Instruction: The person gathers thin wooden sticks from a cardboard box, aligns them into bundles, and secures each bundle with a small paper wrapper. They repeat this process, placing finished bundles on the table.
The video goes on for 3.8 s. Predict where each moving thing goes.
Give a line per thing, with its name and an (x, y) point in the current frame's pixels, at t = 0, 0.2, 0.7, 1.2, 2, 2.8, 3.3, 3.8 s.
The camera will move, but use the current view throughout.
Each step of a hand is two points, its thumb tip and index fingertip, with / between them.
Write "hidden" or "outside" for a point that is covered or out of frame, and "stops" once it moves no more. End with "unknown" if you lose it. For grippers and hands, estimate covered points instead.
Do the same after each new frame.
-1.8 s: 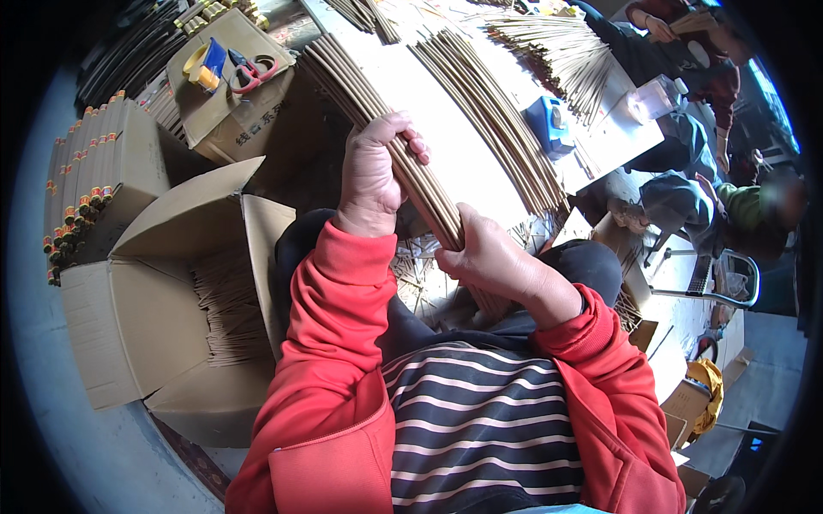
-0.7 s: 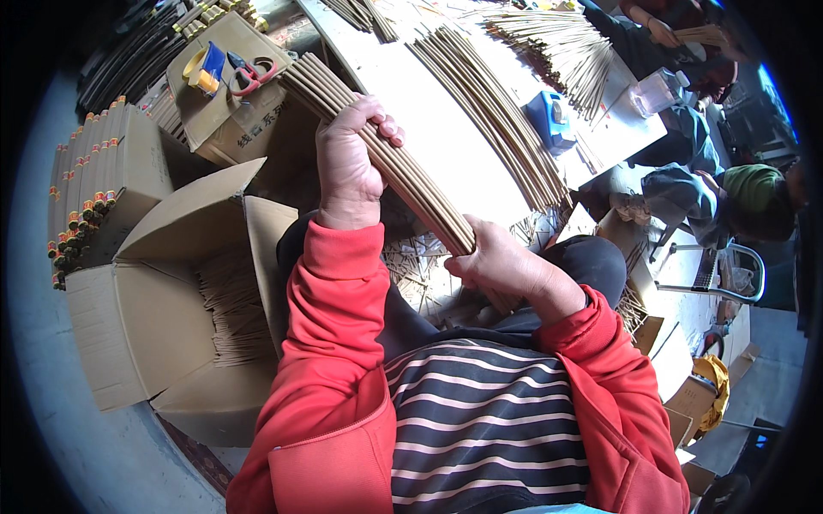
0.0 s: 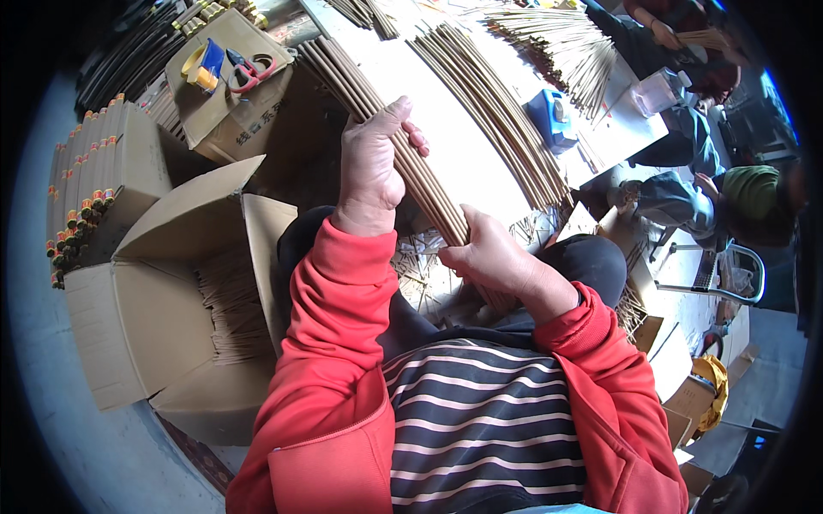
bundle of thin wooden sticks: (414, 170) (417, 172) (431, 173) (398, 156) (411, 163) (411, 162) (410, 163) (421, 170)
left hand: (403, 100)/(399, 115) (404, 105)/(403, 114) (413, 109)/(420, 118) (373, 95)/(374, 109) (389, 99)/(387, 111) (377, 92)/(395, 106) (392, 101)/(395, 114) (408, 106)/(407, 104)
right hand: (445, 253)/(447, 237) (443, 265)/(444, 248) (459, 265)/(453, 252) (493, 180)/(498, 191) (524, 155)/(533, 155) (485, 236)/(473, 204) (482, 251)/(472, 205) (438, 258)/(445, 249)

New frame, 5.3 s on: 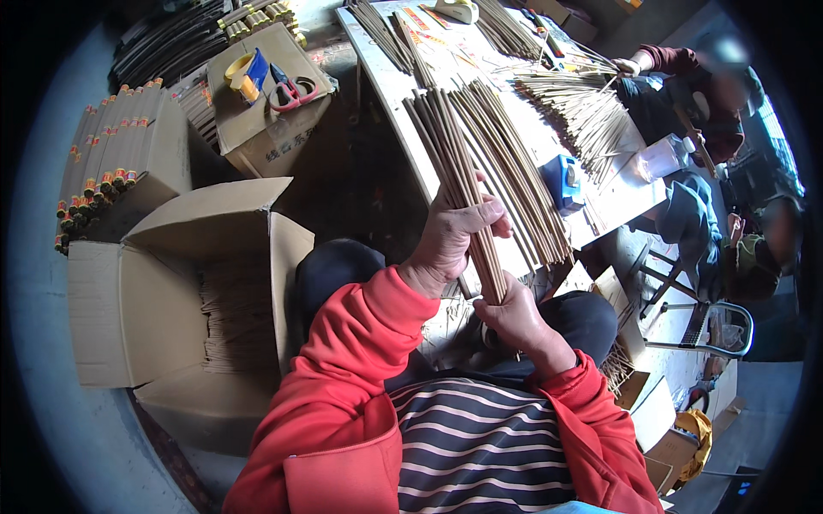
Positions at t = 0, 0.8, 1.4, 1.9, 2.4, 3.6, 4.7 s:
bundle of thin wooden sticks: (473, 218) (510, 243) (522, 249) (479, 228) (460, 219) (465, 224) (467, 223)
single thin wooden stick: hidden hidden (590, 142) (699, 253) hidden hidden hidden
left hand: (496, 206)/(482, 178) (536, 266)/(526, 256) (540, 263)/(532, 256) (509, 224)/(504, 222) (471, 183)/(464, 187) (460, 174)/(465, 195) (476, 192)/(469, 187)
right hand: (477, 302)/(488, 291) (545, 156)/(551, 165) (618, 0)/(612, 13) (754, 193)/(757, 179) (603, 262)/(604, 259) (519, 294)/(524, 293) (484, 283)/(497, 260)

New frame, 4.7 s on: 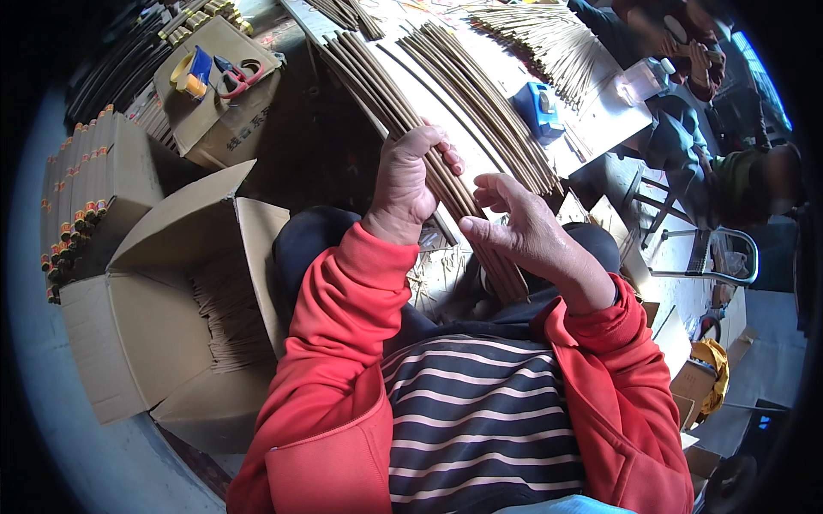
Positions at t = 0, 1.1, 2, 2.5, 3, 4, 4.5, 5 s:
bundle of thin wooden sticks: (435, 164) (500, 65) (455, 180) (473, 218) (466, 219) (464, 221) (468, 226) (449, 218)
left hand: (438, 130)/(430, 126) (540, 84)/(531, 73) (461, 109)/(456, 106) (470, 134)/(468, 150) (485, 175)/(474, 171) (480, 177)/(471, 170) (478, 180)/(475, 173) (460, 175)/(452, 190)
right hand: (464, 225)/(477, 199) (453, 134)/(446, 106) (478, 282)/(475, 261) (490, 318)/(491, 301) (485, 302)/(490, 286) (482, 312)/(485, 292) (485, 315)/(485, 299) (489, 270)/(490, 254)

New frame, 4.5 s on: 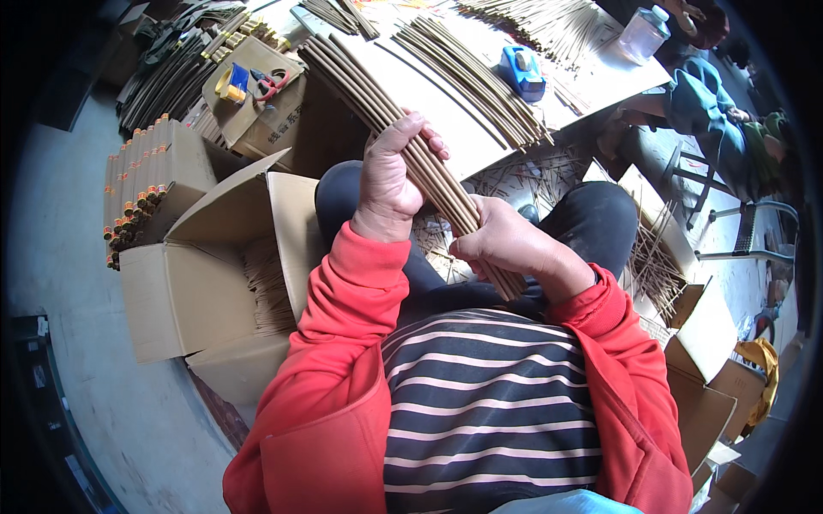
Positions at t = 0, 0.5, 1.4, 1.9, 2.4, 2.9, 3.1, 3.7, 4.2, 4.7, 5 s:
bundle of thin wooden sticks: (420, 161) (406, 158) (354, 143) (373, 142) (389, 145) (383, 152) (385, 148) (388, 153) (376, 152) (374, 141) (376, 142)
a few thin wooden sticks: hidden hidden hidden hidden hidden hidden hidden hidden (474, 127) (470, 88) (466, 84)
left hand: (419, 120)/(418, 116) (407, 120)/(405, 134) (349, 116)/(345, 121) (370, 114)/(369, 119) (387, 108)/(392, 122) (386, 114)/(385, 132) (388, 115)/(390, 133) (377, 115)/(386, 127) (370, 115)/(371, 133) stops
right hand: (455, 250)/(458, 236) (451, 203)/(460, 193) (506, 98)/(517, 100) (418, 228)/(424, 221) (443, 232)/(450, 215) (432, 202)/(443, 189) (435, 199)/(445, 195) (431, 191)/(438, 190) (473, 141)/(484, 150) (480, 97)/(488, 96) (473, 99)/(482, 93)

